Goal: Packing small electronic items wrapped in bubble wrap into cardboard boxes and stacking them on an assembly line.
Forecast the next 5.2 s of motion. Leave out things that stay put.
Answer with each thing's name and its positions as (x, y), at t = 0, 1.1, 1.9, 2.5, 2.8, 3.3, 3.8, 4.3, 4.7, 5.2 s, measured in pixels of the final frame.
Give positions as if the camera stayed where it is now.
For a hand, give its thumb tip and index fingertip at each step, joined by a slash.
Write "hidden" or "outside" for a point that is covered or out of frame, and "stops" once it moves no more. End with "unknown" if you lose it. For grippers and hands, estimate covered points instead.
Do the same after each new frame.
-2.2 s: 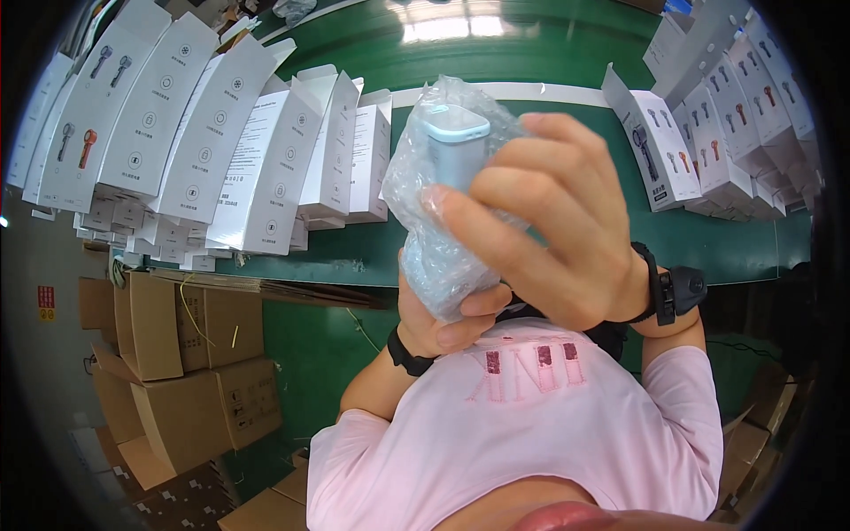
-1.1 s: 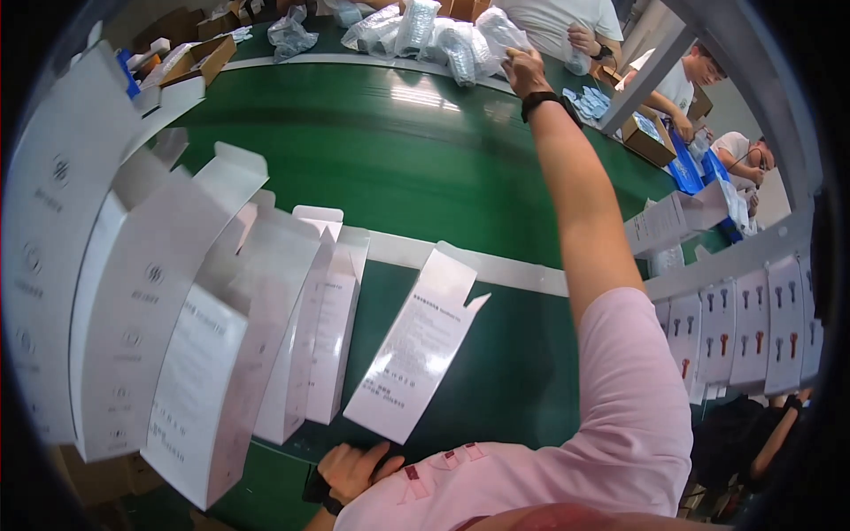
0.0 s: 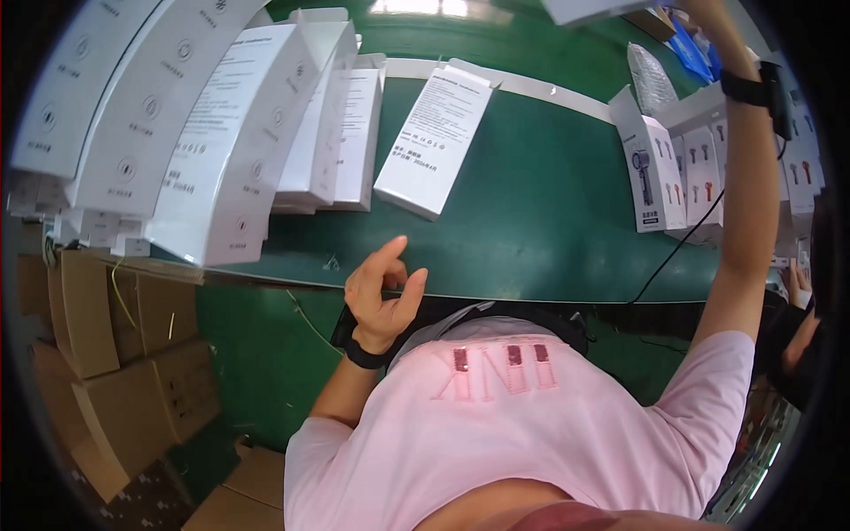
bubble-wrapped blue handheld fan: (651, 80) (557, 77) (585, 234) (601, 204) (585, 194) outside outside outside hidden hidden
white fan box: (598, 11) (407, 137) stops
left hand: (418, 269)/(398, 242) (461, 214)/(508, 173) (483, 300)/(470, 196) (480, 214)/(573, 254) (460, 213)/(550, 245) (456, 299)/(444, 262) (429, 244)/(409, 231) (446, 264)/(438, 246) (416, 286)/(409, 270) (434, 269)/(409, 251)
right hand: outside (613, 95)/(583, 50) (603, 287)/(635, 259) (604, 255)/(633, 226) (665, 238)/(692, 151) outside outside outside outside (653, 151)/(682, 122)

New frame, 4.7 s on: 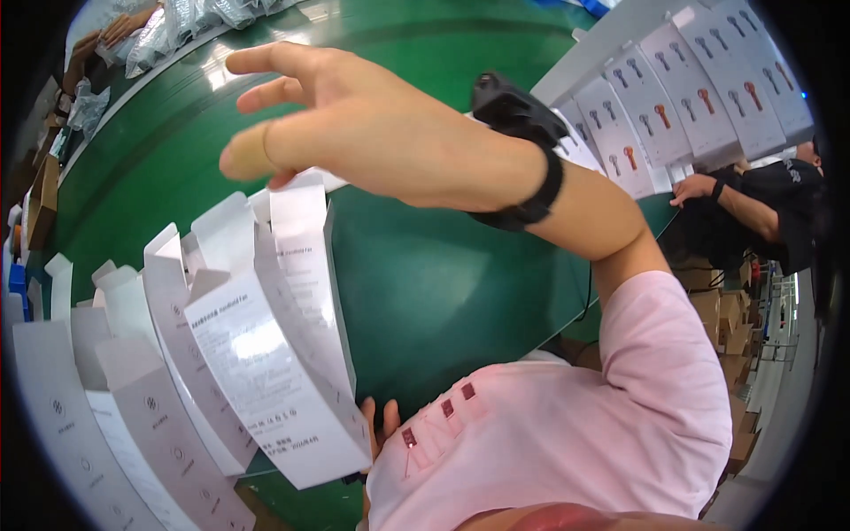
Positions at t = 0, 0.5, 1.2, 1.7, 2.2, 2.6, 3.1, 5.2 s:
white fan box: (308, 265) (308, 265) (308, 265) (308, 265) (329, 257) hidden hidden hidden
white fan box: (276, 372) (276, 372) (276, 372) (276, 324) (292, 310) (310, 295) hidden hidden
white fan box: (571, 139) (571, 139) (528, 204) (428, 261) (457, 260) (374, 228) hidden hidden
left hand: (379, 404)/(364, 399) (384, 397)/(353, 403) (349, 384)/(252, 439) (361, 365)/(246, 379) (262, 400)/(261, 325) (323, 353)/(319, 300) unknown
right hand: (243, 151)/(254, 72) (552, 148)/(573, 90) (505, 175)/(518, 119) (398, 191)/(411, 174) (481, 303)/(467, 246) (423, 253)/(397, 246) (641, 355)/(740, 236) (273, 48)/(321, 15)

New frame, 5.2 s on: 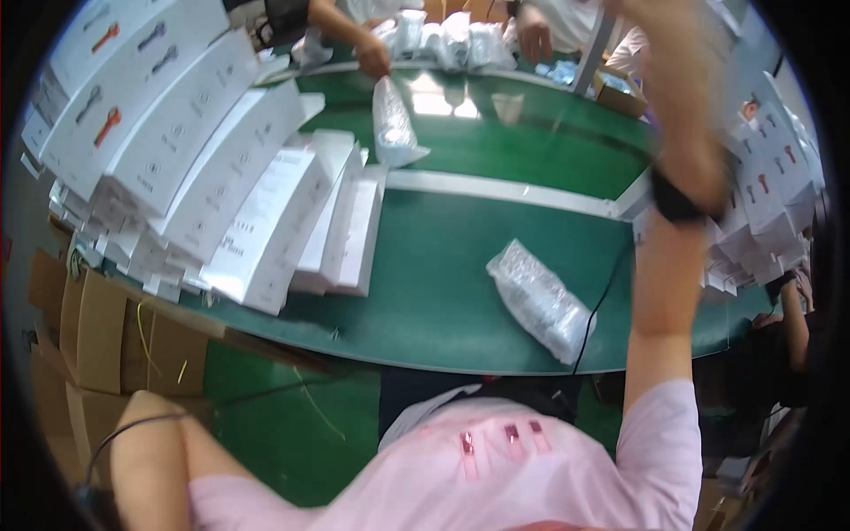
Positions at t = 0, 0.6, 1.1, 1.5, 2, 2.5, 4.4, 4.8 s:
bubble-wrapped blue handheld fan: (394, 126) (443, 90) (525, 316) (510, 307) (544, 282) (593, 297) (602, 337) (625, 336)
white fan box: hidden hidden hidden hidden hidden hidden (531, 197) (488, 224)
right hand: (493, 89)/(518, 86) (446, 106)/(438, 105) (666, 307)/(666, 275) (562, 317)/(586, 273) (621, 355)/(623, 171) (627, 271)/(599, 153) (583, 289)/(591, 292) (633, 272)/(618, 264)

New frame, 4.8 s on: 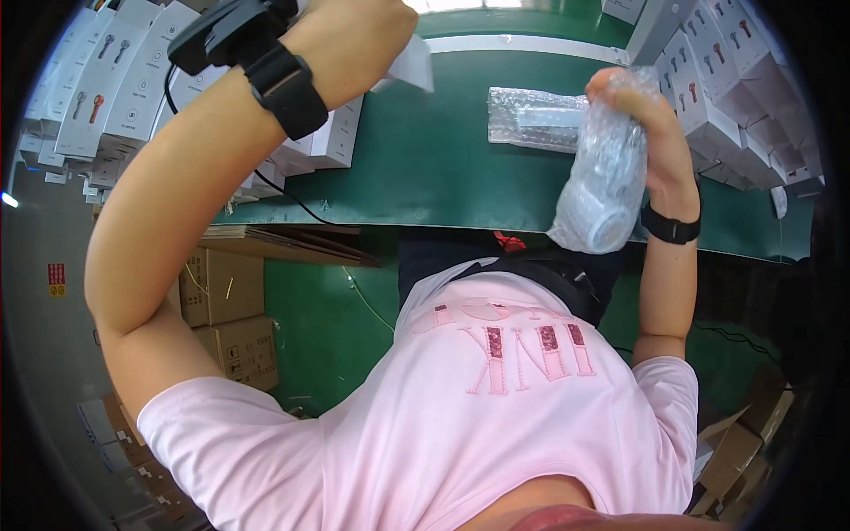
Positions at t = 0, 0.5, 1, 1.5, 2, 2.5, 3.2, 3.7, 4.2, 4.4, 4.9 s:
bubble-wrapped blue handheld fan: (606, 166) (672, 132) outside (671, 114) (420, 138) (357, 145) (363, 137) (358, 132) hidden hidden hidden
white fan box: (409, 64) (413, 51) (452, 138) (417, 121) (429, 183) (264, 132) (291, 156) (281, 159) (282, 170) stops
small clear accessory bag: hidden hidden (385, 62) (385, 62) (385, 62) (385, 62) (302, 167) hidden hidden hidden hidden
left hand: (378, 27)/(370, 11) (396, 56)/(417, 20) (403, 106)/(458, 97) (452, 124)/(417, 64) (416, 121)/(444, 75) (308, 169)/(323, 111) (347, 153)/(312, 108) (386, 199)/(319, 129) (385, 204)/(362, 149) (382, 196)/(326, 130) (379, 195)/(341, 133)
right hand: (610, 91)/(590, 85) (765, 75)/(746, 61) unknown

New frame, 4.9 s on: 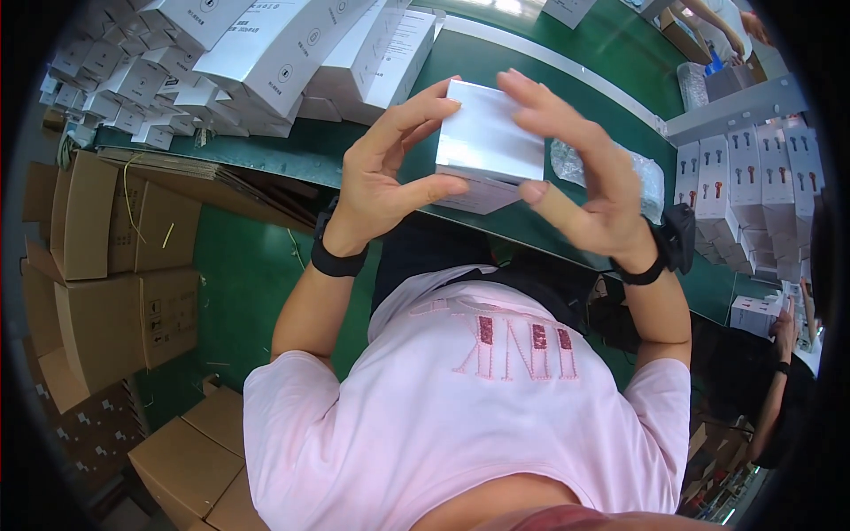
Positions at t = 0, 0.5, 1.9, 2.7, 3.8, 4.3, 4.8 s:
bubble-wrapped blue handheld fan: (624, 175) (624, 175) (624, 175) (609, 170) (595, 160) (646, 181) (634, 208)
white fan box: (489, 146) (470, 145) (729, 295) (730, 288) stops
white fan box: hidden hidden outside (496, 88) (496, 88) (496, 88) (459, 127)
left hand: (463, 191)/(449, 102) (455, 201)/(442, 112) (605, 1)/outside (578, 237)/(580, 179) (537, 199)/(448, 123) (568, 112)/(525, 59) (495, 65)/(485, 78)
right hand: (529, 172)/(505, 113) (511, 202)/(491, 156) (753, 284)/(752, 281) (593, 173)/(579, 107) (651, 186)/(696, 113) (700, 135)/(693, 113) (694, 185)/(690, 170)

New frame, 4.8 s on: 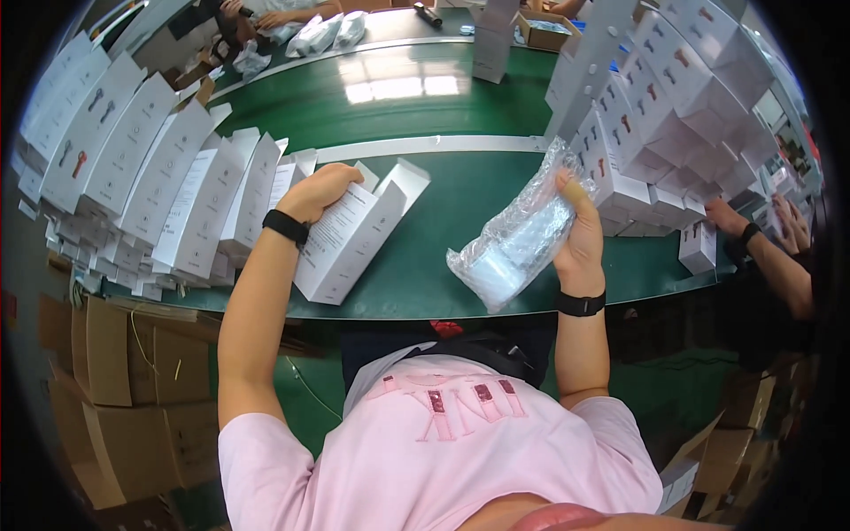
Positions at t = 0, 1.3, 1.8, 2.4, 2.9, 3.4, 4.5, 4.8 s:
bubble-wrapped blue handheld fan: (521, 236) (439, 134) (345, 222) (343, 225) (360, 207) (278, 277) (479, 226) (497, 216)
white fan box: (352, 236) (403, 228) (338, 194) (336, 219) (333, 201) (293, 271) (453, 220) (485, 214)
small clear accessory bag: hidden hidden hidden (406, 168) (406, 168) (406, 168) (569, 175) (639, 186)
white fan box: (493, 46) (493, 46) (493, 46) (428, 27) (491, 63) (369, 81) (330, 218) (330, 218)
white fan box: hidden hidden (469, 66) (469, 66) (511, 91) (414, 79) (387, 213) (387, 213)
left hand: (359, 175)/(362, 187) (356, 162)/(391, 149) (305, 195)/(309, 159) (330, 246)/(301, 190) (353, 216)/(309, 170) (226, 277)/(240, 241) (409, 181)/(431, 145) (475, 204)/(453, 153)
right hand: (563, 179)/(555, 167) (536, 46)/(485, 29) (363, 207)/(347, 205) (457, 23)/(474, 22) (524, 64)/(534, 63) outside (533, 93)/(533, 77) (648, 188)/(646, 140)

